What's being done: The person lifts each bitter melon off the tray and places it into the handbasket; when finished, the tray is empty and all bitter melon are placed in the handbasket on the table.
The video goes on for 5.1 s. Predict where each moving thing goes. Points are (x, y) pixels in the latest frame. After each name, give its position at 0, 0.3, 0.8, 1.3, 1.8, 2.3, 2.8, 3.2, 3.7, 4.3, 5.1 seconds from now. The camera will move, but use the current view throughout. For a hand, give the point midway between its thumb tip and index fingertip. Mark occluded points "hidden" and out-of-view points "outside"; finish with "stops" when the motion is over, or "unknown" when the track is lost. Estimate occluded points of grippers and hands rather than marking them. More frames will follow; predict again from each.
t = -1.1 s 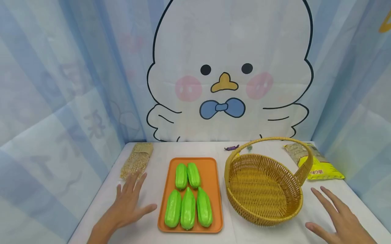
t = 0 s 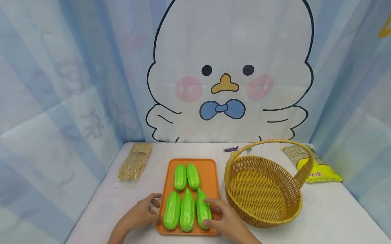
green bitter melon: (203, 209) (203, 210) (203, 210) (215, 207) (253, 185) (245, 186) (242, 187) stops
right hand: (204, 208) (202, 210) (202, 211) (216, 210) (254, 188) (245, 185) (241, 188) (241, 189) (242, 188) (244, 180) (194, 211)

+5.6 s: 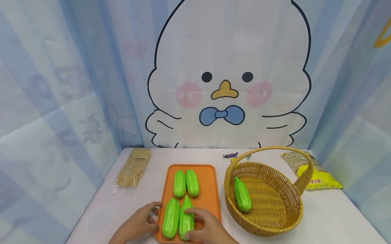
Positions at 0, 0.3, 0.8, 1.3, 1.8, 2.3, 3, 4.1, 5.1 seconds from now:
green bitter melon: (186, 219) (187, 219) (191, 218) (236, 213) (265, 192) (259, 192) stops
right hand: (186, 221) (186, 222) (191, 220) (239, 216) (268, 191) (260, 192) (256, 196) (256, 193) (246, 186)

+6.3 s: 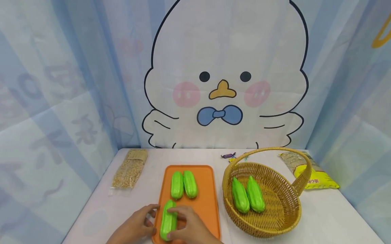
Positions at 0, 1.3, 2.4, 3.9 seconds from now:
green bitter melon: (169, 220) (167, 221) (245, 209) (270, 193)
right hand: (169, 220) (167, 224) (251, 210) (269, 194)

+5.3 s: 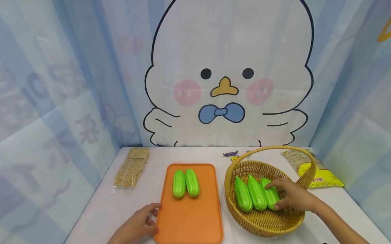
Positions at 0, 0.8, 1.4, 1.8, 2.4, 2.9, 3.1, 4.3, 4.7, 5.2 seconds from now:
green bitter melon: (192, 183) (192, 183) (192, 183) (192, 183) (192, 183) (192, 183) (192, 183) (219, 194) (259, 198) (262, 184)
right hand: (269, 196) (268, 192) (237, 196) (195, 188) (191, 182) (191, 183) (192, 182) (225, 198) (268, 203) (267, 184)

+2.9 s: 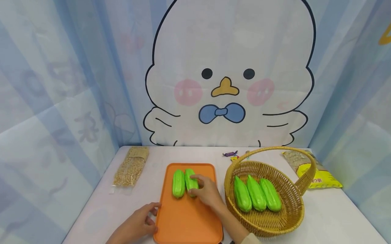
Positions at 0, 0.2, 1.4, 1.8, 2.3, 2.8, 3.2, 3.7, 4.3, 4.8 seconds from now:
green bitter melon: (191, 182) (192, 182) (220, 195) (259, 199) (262, 185) (254, 187) stops
right hand: (191, 183) (191, 182) (225, 198) (268, 204) (267, 184) (255, 185) (252, 187) (251, 188) (251, 188) (246, 183)

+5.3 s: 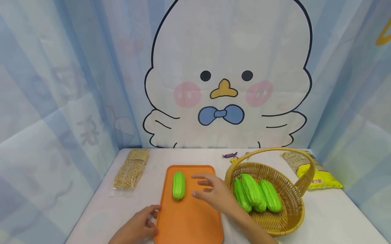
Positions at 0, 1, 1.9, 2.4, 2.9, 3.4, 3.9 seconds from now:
green bitter melon: (178, 186) (179, 186) (181, 183) (223, 194) (279, 190) (272, 187) (268, 188)
right hand: (193, 183) (178, 186) (183, 185) (230, 200) (286, 191) (276, 186) (271, 187)

